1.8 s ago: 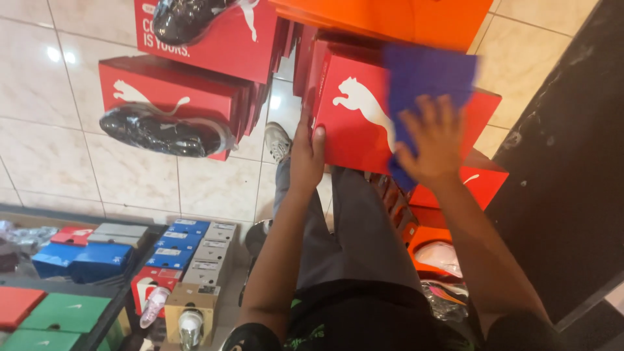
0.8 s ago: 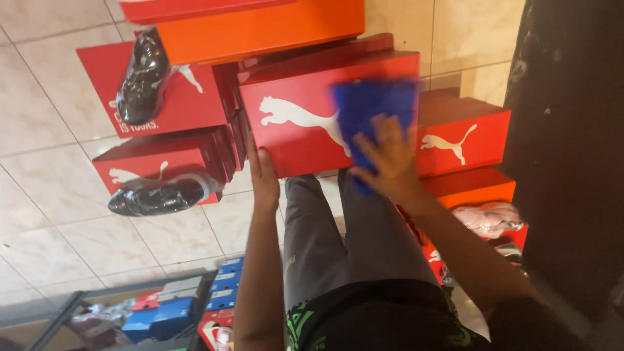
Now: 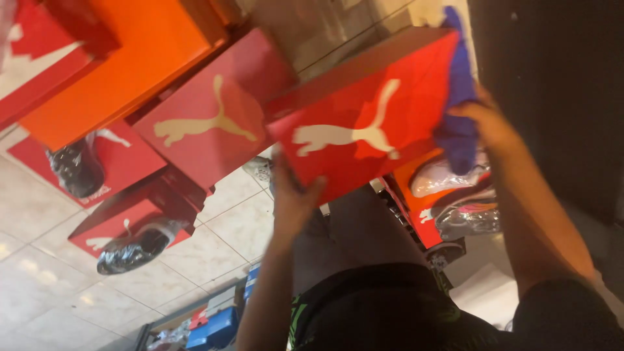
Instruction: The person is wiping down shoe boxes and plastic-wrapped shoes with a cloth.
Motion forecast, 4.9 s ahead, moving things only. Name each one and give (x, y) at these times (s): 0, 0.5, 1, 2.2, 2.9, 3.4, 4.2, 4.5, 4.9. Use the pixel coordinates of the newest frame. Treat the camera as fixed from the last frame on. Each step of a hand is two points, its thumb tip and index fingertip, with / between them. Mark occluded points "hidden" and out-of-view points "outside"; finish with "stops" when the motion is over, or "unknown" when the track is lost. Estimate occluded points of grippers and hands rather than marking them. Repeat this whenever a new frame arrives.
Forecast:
blue cloth: (459, 93) (510, 74) (485, 74) (343, 150) (170, 199) (143, 206) (140, 290) outside outside
red Puma shoe box: (363, 119) (437, 91) (422, 95) (358, 74) stops
plastic-wrapped black shoe with orange stripe: (137, 249) (137, 249) (137, 249) (137, 249) (137, 249) (118, 236) (6, 343) outside outside
left hand: (327, 176)/(288, 149) (402, 131)/(374, 111) (393, 129)/(364, 114) (279, 205)/(275, 191) (131, 257)/(133, 252) (92, 262)/(100, 256) outside outside/(21, 306) outside
right hand: (448, 109)/(450, 80) (505, 87)/(502, 60) (482, 83)/(481, 62) (348, 165)/(341, 135) (178, 213)/(165, 190) (150, 213)/(141, 201) (167, 313)/(127, 269) outside/(124, 341) outside/(24, 341)

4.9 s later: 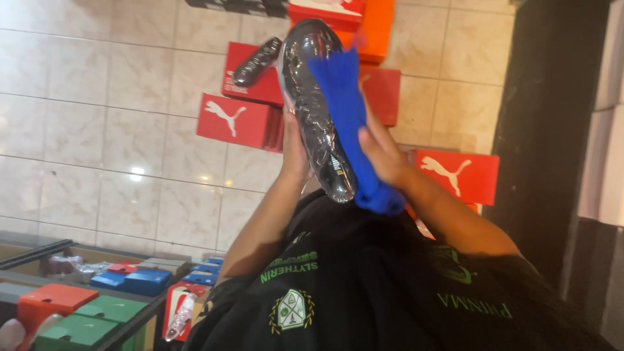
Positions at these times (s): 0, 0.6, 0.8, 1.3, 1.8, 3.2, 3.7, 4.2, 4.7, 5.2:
blue cloth: (351, 127) (331, 99) (358, 88) (372, 60) (354, 57) (297, 48) (307, 47) (289, 60) (308, 61) (305, 80)
plastic-wrapped black shoe with orange stripe: (316, 109) (291, 79) (322, 97) (330, 101) (316, 101) (311, 128) (322, 120) (323, 123) (327, 125) (323, 138)
left hand: (295, 108)/(292, 85) (272, 81)/(270, 57) (304, 87)/(295, 61) (309, 98)/(302, 68) (297, 113)/(300, 79) (300, 117)/(290, 75) (307, 127)/(305, 92) (310, 122)/(305, 89) (309, 130)/(310, 103) (292, 119)/(303, 91)
right hand: (360, 127)/(358, 89) (343, 123)/(341, 86) (357, 106)/(365, 67) (361, 80)/(375, 36) (348, 88)/(358, 43) (313, 105)/(307, 53) (330, 90)/(318, 62) (333, 93)/(310, 75) (349, 94)/(327, 80) (351, 116)/(331, 93)

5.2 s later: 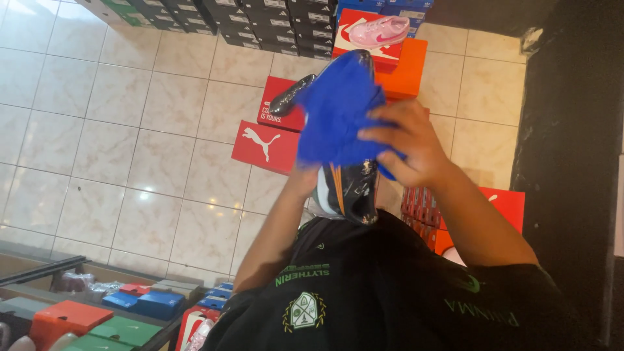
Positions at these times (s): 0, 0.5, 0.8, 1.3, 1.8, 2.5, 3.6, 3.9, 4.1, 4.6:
blue cloth: (339, 115) (348, 98) (329, 162) (335, 89) (350, 95) (331, 114) (318, 169) (314, 91) (311, 106) (375, 92)
plastic-wrapped black shoe with orange stripe: (346, 168) (340, 151) (313, 110) (336, 148) (329, 139) (339, 161) (339, 115) (330, 154) (331, 159) (335, 123)
left hand: (317, 147)/(328, 122) (309, 144)/(317, 118) (300, 140)/(306, 119) (313, 136)/(315, 111) (301, 127)/(297, 93) (293, 155)/(296, 123) (264, 201)/(276, 168) (303, 156)/(315, 123) (307, 154)/(321, 121) (318, 141)/(317, 101)
right hand: (381, 150)/(362, 128) (378, 147)/(362, 123) (367, 176)/(345, 165) (350, 146)/(337, 118) (365, 117)/(364, 95) (342, 141)/(333, 131) (339, 181)/(326, 176) (336, 145)/(325, 101) (343, 149)/(332, 108) (369, 112)/(368, 78)

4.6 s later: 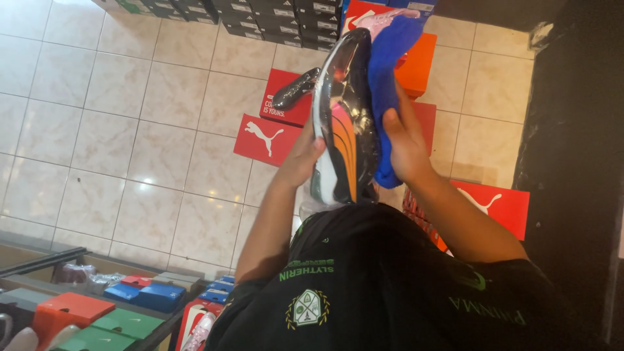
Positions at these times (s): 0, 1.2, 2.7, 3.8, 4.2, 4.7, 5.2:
blue cloth: (388, 88) (335, 99) (336, 77) (319, 109) (333, 90) (325, 53) (306, 65)
plastic-wrapped black shoe with orange stripe: (344, 119) (336, 113) (338, 137) (293, 76) (327, 127) (341, 140) (336, 151)
left hand: (327, 137)/(325, 97) (325, 139)/(333, 107) (314, 147)/(316, 106) (305, 123)/(302, 89) (304, 130)/(303, 98) (322, 149)/(314, 106) (326, 138)/(315, 103)
right hand: (382, 109)/(380, 74) (349, 143)/(339, 107) (369, 122)/(364, 78) (352, 152)/(335, 122) (371, 115)/(353, 80) (348, 76)/(341, 32) (325, 111)/(320, 63)

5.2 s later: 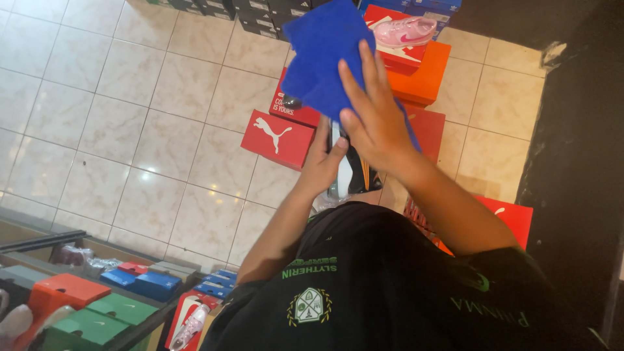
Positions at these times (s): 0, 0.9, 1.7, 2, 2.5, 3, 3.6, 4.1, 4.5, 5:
blue cloth: (330, 63) (331, 84) (359, 46) (321, 94) (323, 111) (330, 112) (390, 109) (369, 85) (329, 102) (331, 100)
plastic-wrapped black shoe with orange stripe: (351, 151) (355, 165) (355, 136) (343, 157) (306, 71) (304, 76) (312, 101) (339, 112) (346, 121) (369, 116)
left hand: (343, 138)/(333, 102) (342, 136)/(345, 108) (339, 138)/(333, 97) (334, 133)/(327, 104) (310, 110)/(300, 87) (292, 109)/(280, 84) (292, 107)/(300, 80) (311, 124)/(320, 96) (324, 133)/(334, 111) (341, 119)/(345, 88)
right hand: (345, 110)/(343, 62) (337, 122)/(323, 91) (373, 89)/(382, 38) (349, 135)/(336, 100) (350, 150)/(336, 121) (342, 156)/(330, 126) (390, 160)/(402, 125) (392, 91)/(380, 71) (335, 136)/(329, 102) (367, 118)/(378, 77)

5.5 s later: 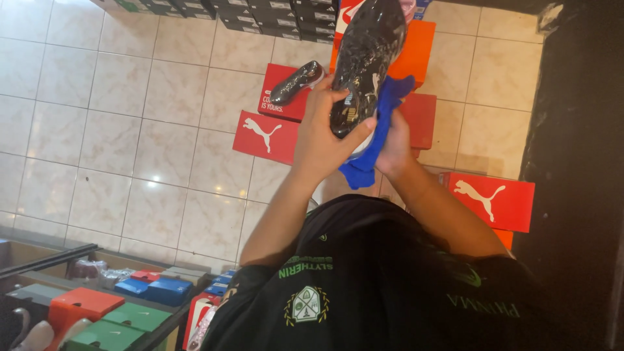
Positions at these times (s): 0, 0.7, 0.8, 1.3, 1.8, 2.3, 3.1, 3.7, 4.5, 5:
blue cloth: (380, 132) (373, 66) (367, 63) (366, 89) (434, 87) (342, 135) (375, 161) (426, 117) (394, 53) (395, 92)
plastic-wrapped black shoe with orange stripe: (365, 70) (330, 124) (325, 115) (321, 98) (317, 90) (308, 77) (362, 79) (314, 99) (344, 126) (348, 117)
left hand: (372, 128)/(346, 97) (334, 152)/(309, 100) (332, 148)/(299, 95) (331, 133)/(291, 82) (328, 116)/(284, 73) (321, 111)/(277, 73) (367, 127)/(304, 85) (284, 103)/(310, 83) (321, 136)/(337, 89) (346, 138)/(333, 91)
right hand: (349, 114)/(359, 70) (341, 110)/(350, 65) (339, 123)/(347, 78) (347, 120)/(349, 101) (407, 115)/(416, 92) (353, 152)/(346, 144) (388, 114)/(366, 108) (386, 158)/(391, 147) (379, 97)/(371, 61) (391, 112)/(388, 111)

